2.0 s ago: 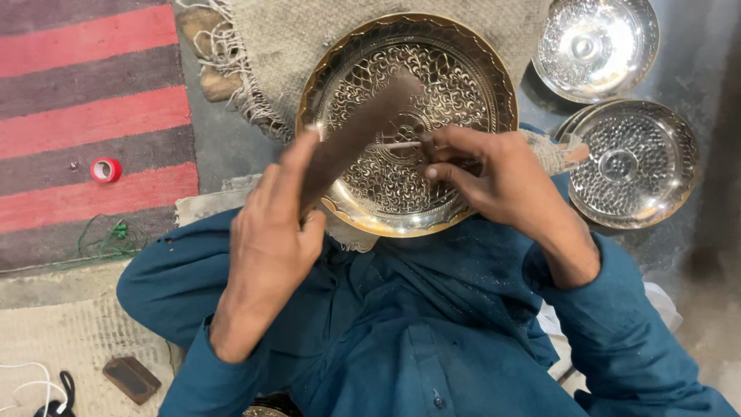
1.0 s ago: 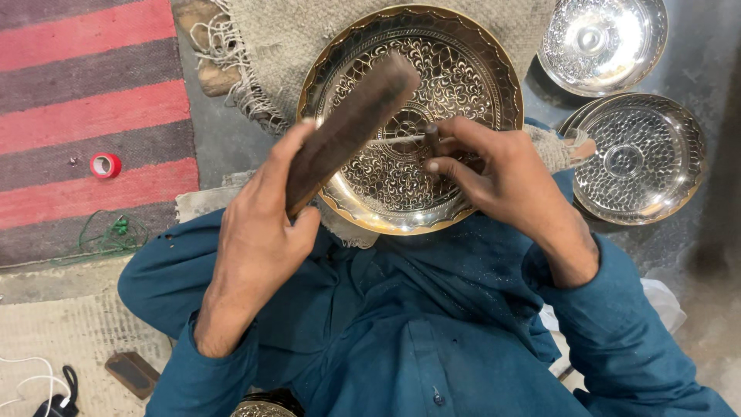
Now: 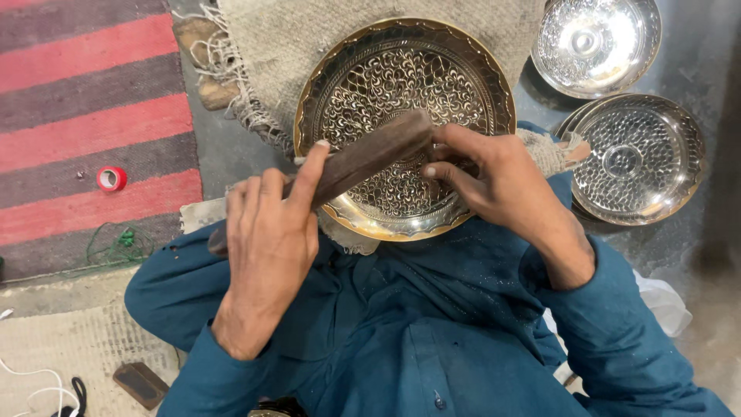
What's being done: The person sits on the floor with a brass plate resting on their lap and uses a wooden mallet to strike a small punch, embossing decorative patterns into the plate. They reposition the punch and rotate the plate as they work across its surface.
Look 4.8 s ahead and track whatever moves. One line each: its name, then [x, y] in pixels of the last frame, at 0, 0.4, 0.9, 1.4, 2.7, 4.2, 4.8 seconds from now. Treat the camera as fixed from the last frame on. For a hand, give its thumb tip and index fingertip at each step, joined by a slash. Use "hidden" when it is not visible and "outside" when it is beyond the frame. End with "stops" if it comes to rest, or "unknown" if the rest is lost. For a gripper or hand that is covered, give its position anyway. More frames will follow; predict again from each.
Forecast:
wooden mallet stick: [330, 177] [330, 176] [323, 148] [319, 141] [348, 103] [359, 115] [356, 109]
small metal punch with red tape: [431, 151] [428, 150] [421, 148] [446, 151] [462, 153] [461, 147] [460, 147]
left hand: [306, 208]/[314, 139] [308, 209]/[314, 137] [306, 205]/[304, 131] [301, 204]/[292, 127] [319, 159]/[369, 79] [307, 153]/[351, 89] [309, 151]/[353, 94]
right hand: [429, 175]/[426, 152] [427, 173]/[425, 142] [423, 173]/[416, 139] [450, 168]/[447, 139] [450, 174]/[465, 146] [452, 170]/[463, 138] [452, 169]/[462, 135]

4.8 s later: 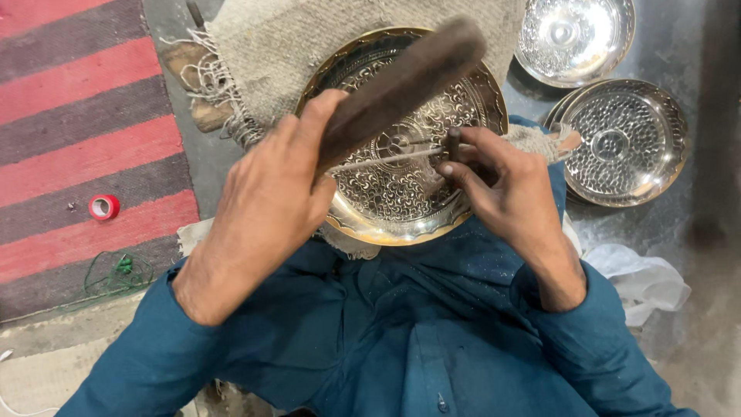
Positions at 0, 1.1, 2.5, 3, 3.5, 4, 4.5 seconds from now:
wooden mallet stick: [353, 120] [320, 153] [351, 358] [351, 358] [351, 358] [356, 338] [326, 282]
small metal punch with red tape: [453, 146] [449, 148] [523, 89] [591, 104] [519, 150] [460, 146] [459, 147]
left hand: [304, 163]/[344, 103] [305, 160]/[344, 88] [319, 185]/[308, 177] [367, 303]/[363, 288] [389, 364]/[376, 332] [355, 363]/[341, 328] [333, 317]/[323, 263]
right hand: [447, 169]/[453, 134] [446, 165]/[451, 130] [521, 105]/[521, 76] [578, 114]/[592, 93] [511, 170]/[513, 140] [454, 166]/[459, 131] [455, 166]/[459, 137]

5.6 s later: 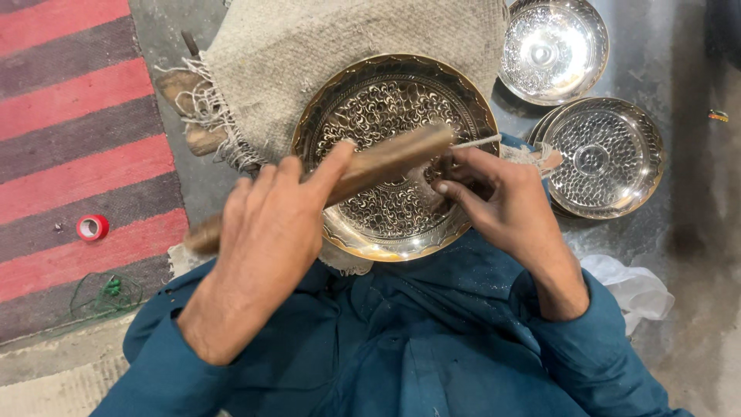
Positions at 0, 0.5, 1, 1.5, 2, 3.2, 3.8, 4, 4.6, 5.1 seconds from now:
wooden mallet stick: [324, 186] [338, 168] [346, 164] [341, 168] [336, 176] [339, 161] [332, 216] [331, 210] [315, 215] [329, 198]
small metal punch with red tape: [448, 168] [451, 164] [450, 162] [449, 163] [446, 164] [451, 156] [427, 168] stops
left hand: [312, 199]/[342, 121] [312, 211]/[329, 128] [310, 194]/[346, 130] [319, 197]/[342, 126] [316, 195]/[347, 127] [309, 211]/[319, 136] [320, 262]/[307, 192] [316, 259]/[307, 185] [300, 249]/[309, 172] [307, 240]/[303, 163]
right hand: [445, 185]/[447, 152] [445, 183]/[454, 150] [445, 184]/[454, 150] [445, 182]/[452, 151] [444, 183]/[448, 148] [444, 179]/[440, 148] [435, 188]/[424, 154] [433, 189]/[425, 157] [427, 185]/[418, 157] [428, 185]/[424, 153]

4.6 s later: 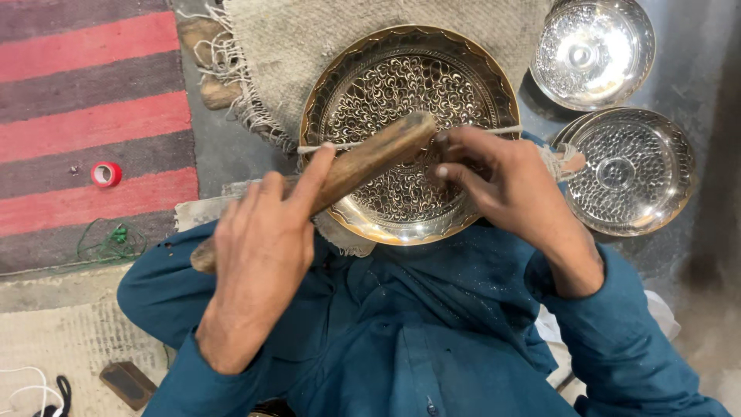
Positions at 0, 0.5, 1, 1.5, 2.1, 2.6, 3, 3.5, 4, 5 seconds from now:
wooden mallet stick: [322, 188] [337, 170] [332, 171] [333, 172] [333, 167] [331, 170] [323, 177] [315, 343] [335, 350] [335, 350]
small metal punch with red tape: [441, 151] [442, 151] [443, 150] [442, 149] [437, 150] [436, 152] [435, 151] [484, 165] [554, 108] [605, 150]
left hand: [303, 222]/[321, 144] [311, 213]/[316, 132] [308, 199]/[321, 127] [313, 202]/[326, 140] [313, 202]/[324, 134] [307, 201]/[319, 128] [294, 193]/[317, 132] [314, 365]/[333, 311] [361, 240]/[346, 245] [317, 290]/[316, 287]
right hand: [440, 174]/[435, 144] [441, 174]/[441, 140] [441, 170]/[439, 139] [442, 172]/[441, 138] [439, 174]/[438, 139] [436, 173]/[434, 142] [437, 174]/[437, 146] [463, 204]/[490, 167] [540, 106]/[529, 93] [597, 160]/[594, 146]

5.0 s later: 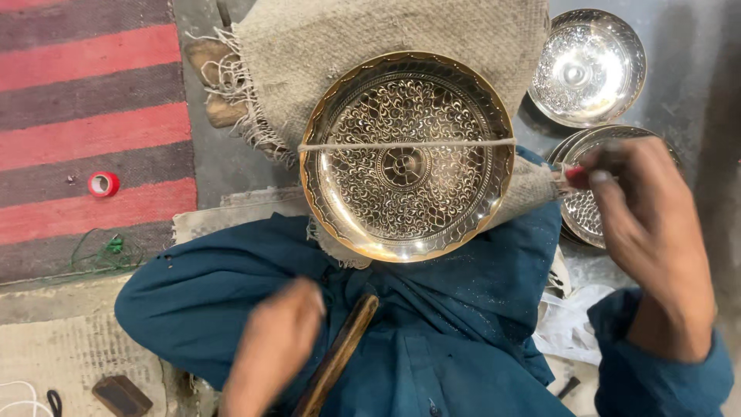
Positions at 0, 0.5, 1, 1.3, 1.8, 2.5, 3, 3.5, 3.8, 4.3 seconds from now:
wooden mallet stick: [333, 361] [333, 361] [336, 351] [300, 317] [344, 175] [325, 162] [354, 151] [354, 155] [344, 164] [361, 150]
small metal punch with red tape: [600, 168] [482, 177] [465, 175] [457, 177] [460, 175] [459, 175] stops
left hand: [315, 302]/[314, 299] [307, 361]/[306, 342] [347, 350]/[339, 331] [303, 338]/[297, 284] [318, 211]/[341, 138] [301, 164]/[350, 115] [314, 177]/[349, 109] [308, 170]/[350, 114] [305, 167]/[354, 120] [313, 179]/[353, 112]
right hand: [593, 178]/[589, 165] [476, 197]/[483, 167] [456, 191]/[461, 166] [453, 192]/[459, 162] [453, 193]/[454, 168] [449, 195]/[452, 168] [447, 194]/[460, 163] [447, 194]/[458, 159] stops

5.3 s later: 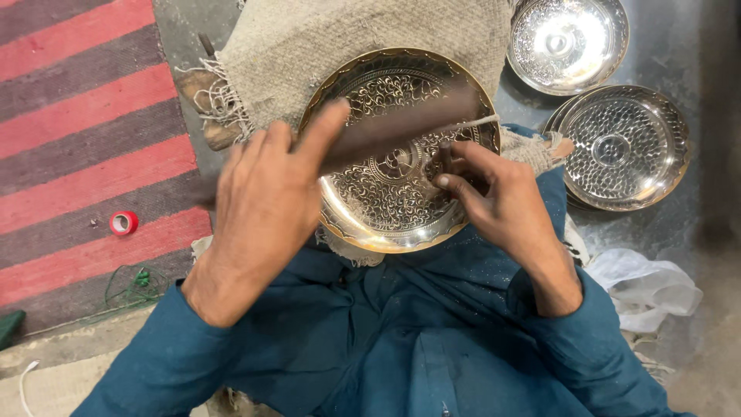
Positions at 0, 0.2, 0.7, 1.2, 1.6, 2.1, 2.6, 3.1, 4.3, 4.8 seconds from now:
wooden mallet stick: [336, 146] [317, 165] [335, 206] [328, 196] [323, 209] [329, 201] [318, 203] [313, 182] [311, 182] [299, 212]
small metal punch with red tape: [446, 161] [449, 159] [424, 163] [417, 162] [413, 167] [412, 162] [413, 165] [411, 162] [410, 163] [442, 137]
left hand: [305, 166]/[339, 108] [293, 173]/[329, 120] [322, 254]/[314, 183] [317, 248]/[300, 177] [303, 247]/[308, 177] [320, 254]/[304, 188] [295, 235]/[304, 173] [304, 231]/[282, 170] [311, 233]/[283, 167] [299, 257]/[278, 201]
right hand: [442, 180]/[444, 151] [447, 177]/[443, 149] [429, 185]/[420, 164] [424, 186]/[418, 165] [421, 190]/[409, 170] [422, 184]/[412, 155] [422, 185]/[414, 155] [421, 184]/[412, 157] [420, 182]/[405, 154] [449, 151]/[434, 130]

